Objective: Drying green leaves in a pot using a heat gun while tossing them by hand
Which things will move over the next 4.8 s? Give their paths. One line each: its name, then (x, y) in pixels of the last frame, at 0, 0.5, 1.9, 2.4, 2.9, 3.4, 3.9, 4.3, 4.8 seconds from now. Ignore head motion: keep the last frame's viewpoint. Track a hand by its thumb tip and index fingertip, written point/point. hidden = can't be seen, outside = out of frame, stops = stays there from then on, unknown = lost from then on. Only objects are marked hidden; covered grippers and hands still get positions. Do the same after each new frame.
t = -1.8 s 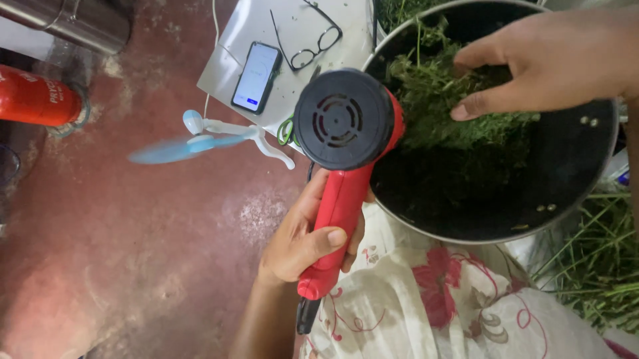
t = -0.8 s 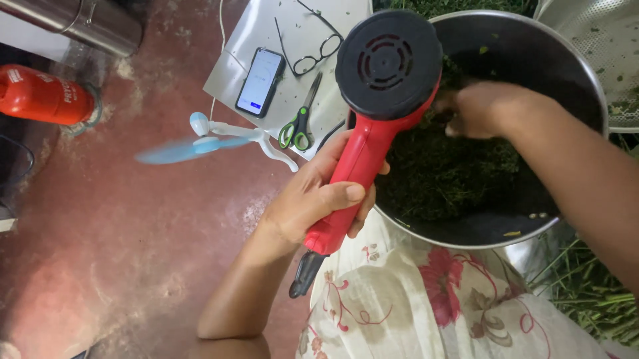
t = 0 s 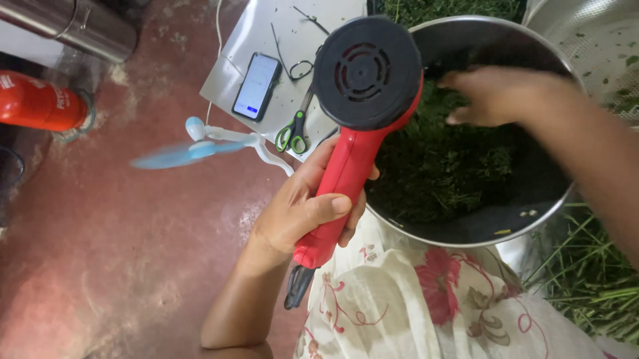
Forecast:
red and black heat gun: (359, 135) (356, 137) (439, 127) (448, 106) (451, 110) (388, 124) (362, 165) (356, 175) (364, 171)
bunch of green leaves: (444, 150) (449, 148) (481, 155) (481, 155) (481, 155) (449, 154) (425, 162) (443, 153) (435, 155)
left hand: (347, 204)/(370, 157) (347, 201)/(372, 167) (429, 180)/(432, 158) (432, 165)/(430, 146) (430, 165)/(433, 142) (380, 175)/(393, 149) (352, 224)/(375, 185) (346, 232)/(367, 190) (353, 232)/(372, 198)
right hand: (451, 126)/(436, 87) (455, 102)/(441, 86) unknown

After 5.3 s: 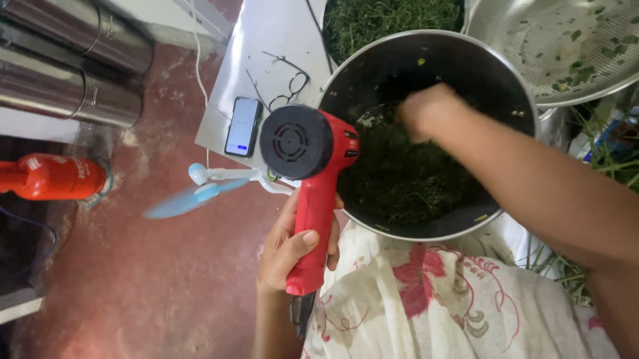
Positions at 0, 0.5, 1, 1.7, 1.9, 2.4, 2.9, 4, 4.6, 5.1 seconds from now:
red and black heat gun: (316, 182) (314, 165) (307, 175) (303, 201) (299, 204) (295, 209) (296, 205) (275, 166) (306, 139) (278, 108)
bunch of green leaves: (409, 165) (413, 118) (406, 119) (404, 157) (430, 132) (412, 152) (417, 161) (422, 154) (423, 149) (408, 161)
left hand: (317, 232)/(334, 196) (318, 220)/(333, 190) (312, 237)/(331, 202) (302, 259)/(322, 199) (296, 268)/(317, 198) (293, 274)/(318, 208) (292, 265)/(322, 210) (254, 220)/(296, 179) (295, 188)/(322, 141) (305, 170)/(313, 139)
right hand: (418, 131)/(408, 123) (416, 91)/(398, 77) (421, 74)/(388, 56) (418, 140)/(394, 110) (443, 117)/(417, 70) (436, 108)/(439, 92) (423, 142)/(400, 111) (446, 147)/(455, 114) (447, 133)/(456, 122) (407, 143)/(389, 116)

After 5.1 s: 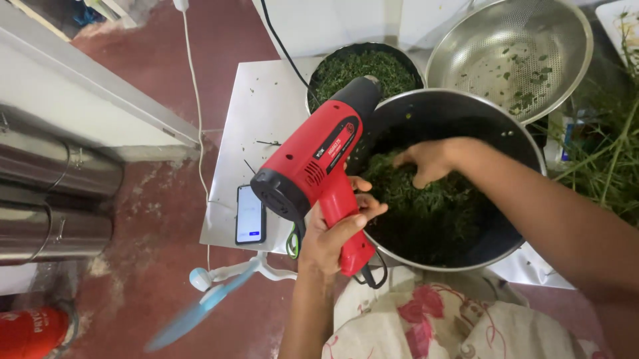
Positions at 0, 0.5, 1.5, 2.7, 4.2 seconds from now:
red and black heat gun: (324, 170) (298, 150) (319, 186) (312, 232) (372, 160)
bunch of green leaves: (424, 199) (419, 190) (416, 179) (461, 135) (428, 188)
left hand: (365, 220)/(361, 190) (340, 212)/(341, 180) (334, 238)/(349, 222) (326, 304)/(342, 268) (384, 194)/(381, 174)
right hand: (419, 184)/(392, 167) (429, 159)/(421, 150) (416, 144)/(400, 134) (470, 115)/(441, 71) (442, 148)/(446, 146)

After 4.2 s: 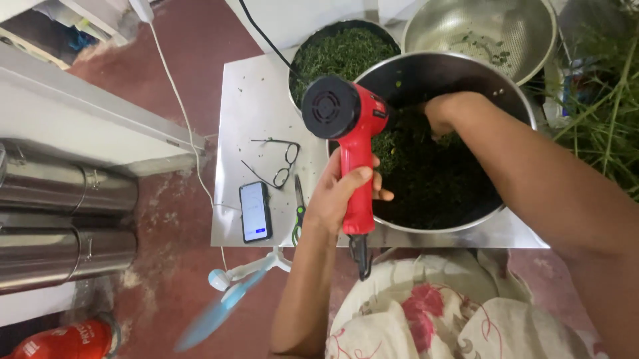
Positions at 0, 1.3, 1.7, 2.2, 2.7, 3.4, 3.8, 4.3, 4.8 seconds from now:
red and black heat gun: (353, 140) (347, 147) (350, 147) (338, 165) (333, 191) (327, 209) (328, 208) (334, 210) (336, 212)
bunch of green leaves: (424, 160) (418, 157) (421, 157) (426, 162) (424, 165) (419, 174) (422, 167) stops
left hand: (369, 172)/(366, 152) (360, 175)/(361, 159) (361, 176)/(362, 164) (352, 200)/(357, 176) (347, 233)/(354, 225) (340, 256)/(350, 249) (341, 255)/(350, 248) (346, 260)/(353, 249) (347, 263)/(354, 253)
right hand: (434, 116)/(438, 114) (433, 127)/(422, 109) (432, 128)/(420, 104) (440, 134)/(434, 117) (426, 131)/(422, 107) (395, 147)/(395, 144) (399, 118)/(392, 121) (399, 122)/(389, 122) (401, 117)/(398, 118)

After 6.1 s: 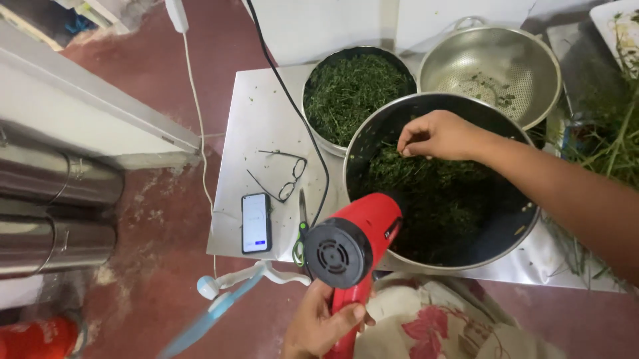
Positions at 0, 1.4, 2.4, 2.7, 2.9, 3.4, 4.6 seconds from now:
red and black heat gun: (356, 249) (359, 256) (354, 255) (358, 248) (363, 245) (360, 238) (368, 243)
left hand: (363, 306)/(364, 284) (393, 312)/(386, 291) (387, 312)/(384, 294) (391, 307)/(388, 286) (398, 300)/(393, 283) (395, 287)/(388, 268) (403, 288)/(394, 293)
right hand: (407, 151)/(400, 151) (403, 195)/(400, 196) (424, 187)/(416, 187) (447, 188)/(436, 191) (427, 195)/(420, 199) (400, 205)/(391, 210) (402, 211)/(390, 214)

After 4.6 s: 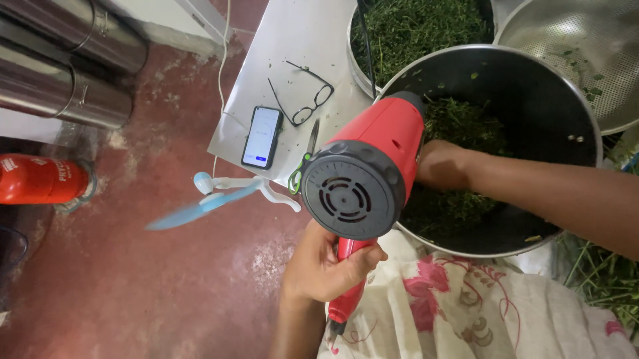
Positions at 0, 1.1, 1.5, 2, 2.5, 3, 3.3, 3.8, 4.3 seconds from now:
red and black heat gun: (362, 194) (375, 186) (374, 192) (380, 194) (395, 175) (402, 151) (401, 159) stops
bunch of green leaves: (454, 165) (465, 170) (468, 173) (468, 173) (439, 164) (466, 175) (443, 167) (510, 156) (547, 129)
left hand: (381, 250)/(370, 251) (386, 253)/(389, 246) (385, 252)/(387, 235) (395, 248)/(401, 218) (422, 215)/(417, 181) (433, 191)/(419, 162) (430, 194)/(416, 165) (422, 192)/(412, 173) (420, 192)/(409, 175)
right hand: (412, 175)/(398, 175) (470, 175)/(459, 174) (595, 219)/(590, 177) (587, 127)/(587, 105) (460, 154)/(446, 135) (455, 147)/(447, 126) (431, 161)/(432, 133) (519, 145)/(494, 92) (587, 102)/(566, 30)

